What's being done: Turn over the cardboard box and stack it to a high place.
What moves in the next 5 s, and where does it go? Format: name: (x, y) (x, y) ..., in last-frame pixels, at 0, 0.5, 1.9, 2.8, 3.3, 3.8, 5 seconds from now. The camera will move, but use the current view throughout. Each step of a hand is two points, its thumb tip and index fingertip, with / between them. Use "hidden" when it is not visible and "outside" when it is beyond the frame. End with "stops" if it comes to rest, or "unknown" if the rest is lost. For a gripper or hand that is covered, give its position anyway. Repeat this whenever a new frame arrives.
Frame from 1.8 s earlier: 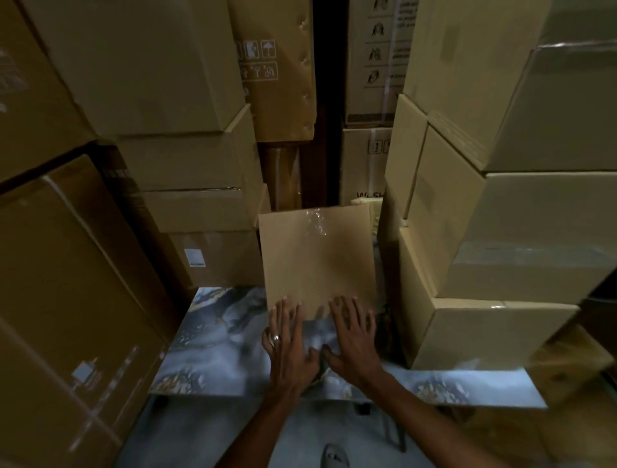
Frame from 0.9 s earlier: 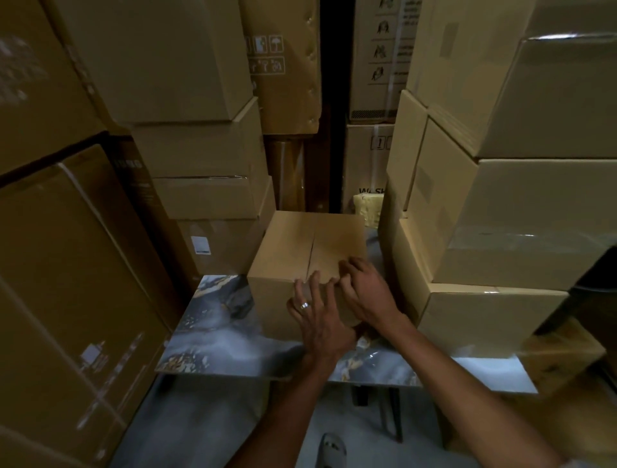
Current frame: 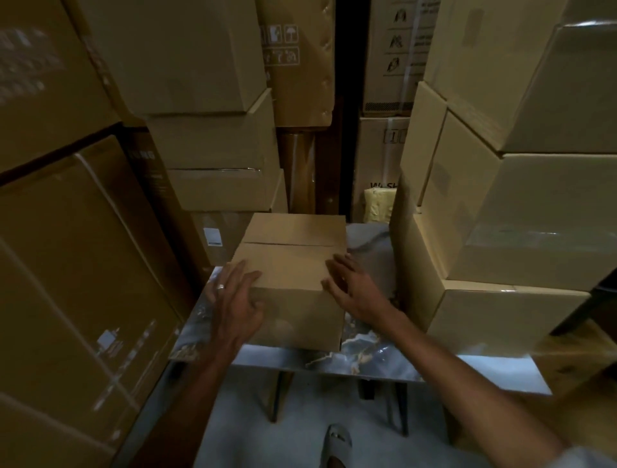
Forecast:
plain cardboard box: (292, 278) (305, 291) (308, 269) (331, 305) (323, 301) (320, 287) (315, 275)
white barcode label with tape: hidden hidden hidden (358, 364) (353, 354) (352, 339) (357, 293)
left hand: (260, 307)/(259, 277) (267, 271)/(277, 263) (289, 272)/(265, 238) (300, 275)/(288, 255) (333, 299)/(315, 268) (342, 302)/(311, 260) (297, 325)/(278, 306)
right hand: (326, 281)/(332, 263) (325, 292)/(320, 309) (318, 249)/(345, 213) (335, 262)/(357, 242) (337, 272)/(347, 266) (357, 272)/(379, 261) (289, 303)/(287, 279)

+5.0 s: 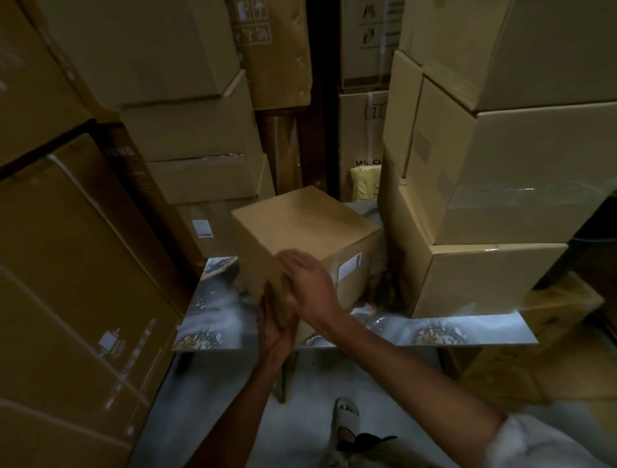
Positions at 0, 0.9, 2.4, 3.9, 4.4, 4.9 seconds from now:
plain cardboard box: (307, 253) (302, 255) (267, 269) (315, 254) stops
white barcode label with tape: (349, 266) (348, 260) (274, 308) (284, 248) (283, 256) (298, 270)
left hand: (294, 303)/(273, 287) (330, 269)/(319, 228) (245, 301)/(227, 289) (255, 237)/(257, 202) (256, 248)/(257, 204) (265, 262)/(261, 214)
right hand: (283, 281)/(279, 258) (342, 227)/(367, 224) (298, 248)/(334, 228) (275, 258)/(291, 234) (285, 247)/(288, 245) (304, 267)/(316, 245)

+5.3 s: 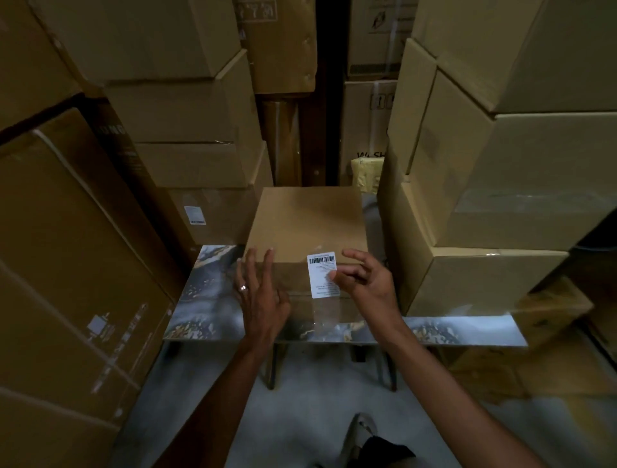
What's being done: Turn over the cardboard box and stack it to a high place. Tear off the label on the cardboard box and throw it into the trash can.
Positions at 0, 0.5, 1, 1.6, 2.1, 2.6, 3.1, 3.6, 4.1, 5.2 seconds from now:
plain cardboard box: (307, 251) (304, 254) (304, 254) (304, 254) (304, 254) (304, 254) (304, 254) (304, 254) (304, 254) (339, 202)
white barcode label with tape: (323, 275) (376, 284) (533, 305) outside (612, 205) (575, 214) hidden hidden hidden hidden
left hand: (283, 301)/(273, 252) (358, 297)/(340, 261) (473, 328)/(447, 279) (496, 326)/(483, 286) (487, 310)/(481, 274) (487, 300)/(483, 272) (481, 297)/(471, 261) (467, 284)/(457, 260) (320, 263)/(319, 247) (338, 197)/(339, 181)
right hand: (331, 275)/(342, 253) (388, 284)/(394, 264) (552, 304)/(547, 292) outside outside (593, 204)/(603, 204) (613, 212)/outside (598, 248)/(591, 245) (363, 263)/(362, 261) (346, 191)/(346, 187)

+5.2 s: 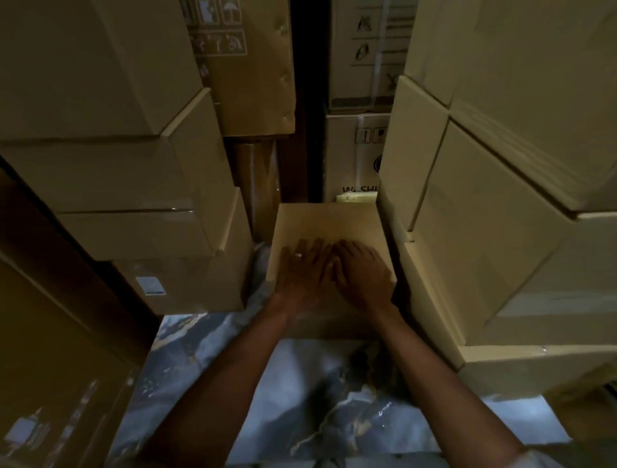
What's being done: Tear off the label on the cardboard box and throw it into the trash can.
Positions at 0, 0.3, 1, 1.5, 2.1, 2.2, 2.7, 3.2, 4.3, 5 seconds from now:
plain cardboard box: (331, 267) (335, 242) (338, 234) (339, 236) (340, 239) (339, 239) (344, 241) stops
cardboard box with shiny taped seam: (92, 68) (92, 68) (92, 68) (92, 68) (92, 68) (92, 68) (92, 68) (92, 68) outside outside
left hand: (330, 267)/(329, 244) (337, 238)/(335, 229) (341, 234)/(340, 220) (338, 232)/(345, 217) (340, 230)/(340, 215) (332, 232)/(335, 221) (233, 209)/(241, 186) (85, 158)/(86, 113) outside (68, 60)/outside
right hand: (340, 261)/(339, 251) (345, 232)/(346, 227) (351, 222)/(350, 215) (348, 233)/(354, 225) (351, 228)/(353, 222) (351, 229)/(354, 222) (276, 194)/(279, 183) (122, 112)/(132, 75) outside outside

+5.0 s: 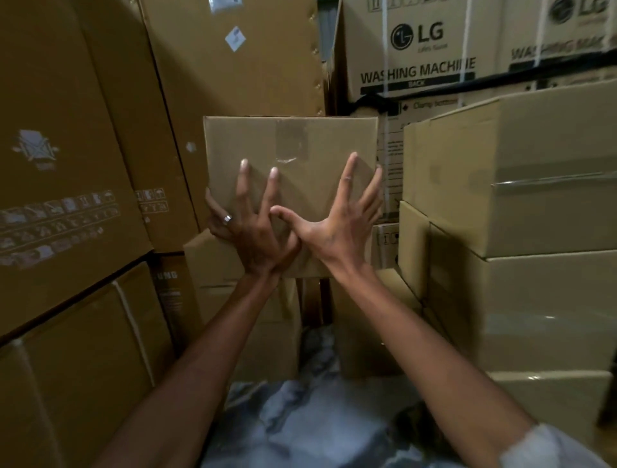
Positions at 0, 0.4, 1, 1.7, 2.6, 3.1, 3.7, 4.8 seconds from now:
cardboard box with shiny taped seam: (291, 196) (323, 266) (321, 404) (341, 435) (347, 396) (348, 392) (345, 396) (369, 401)
white barcode label with tape: hidden hidden hidden outside (322, 454) (323, 459) (323, 459) (324, 405)
left hand: (293, 214)/(270, 168) (351, 289)/(329, 247) (341, 408)/(326, 384) (341, 420)/(332, 396) (328, 374)/(331, 358) (327, 376)/(328, 363) (321, 387)/(326, 382) (300, 343)/(310, 333)
right hand: (277, 206)/(360, 156) (345, 266)/(404, 223) (369, 369)/(378, 352) (366, 392)/(379, 391) (358, 347)/(361, 365) outside/(341, 446) (394, 410)/(414, 416) (369, 357)/(396, 338)

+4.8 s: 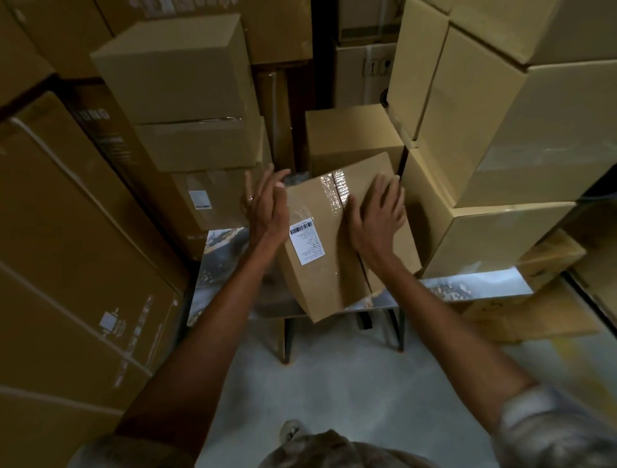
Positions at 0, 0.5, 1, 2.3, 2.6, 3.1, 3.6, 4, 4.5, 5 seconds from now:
cardboard box with shiny taped seam: (342, 236) (343, 228) (338, 227) (342, 224) (339, 223) (346, 223) (346, 220) (346, 221) (345, 217) (342, 216)
white barcode label with tape: (306, 241) (296, 227) (290, 221) (300, 230) (298, 223) (304, 222) (311, 222) (320, 231) (347, 214) (369, 218)
left hand: (277, 183)/(287, 172) (267, 182)/(282, 186) (282, 185)/(268, 161) (303, 211)/(261, 164) (295, 215)/(264, 166) (300, 218)/(276, 168) (295, 223)/(291, 184) (307, 239)/(302, 207) (317, 241)/(321, 206) (354, 281)/(330, 220)
right hand: (353, 196)/(384, 175) (292, 232)/(316, 196) (280, 217)/(290, 190) (283, 177)/(281, 174) (296, 183)/(294, 180) (308, 207)/(292, 169) (317, 219)/(313, 174) (329, 230)/(328, 181) (358, 211)/(362, 166) (378, 210)/(382, 177)

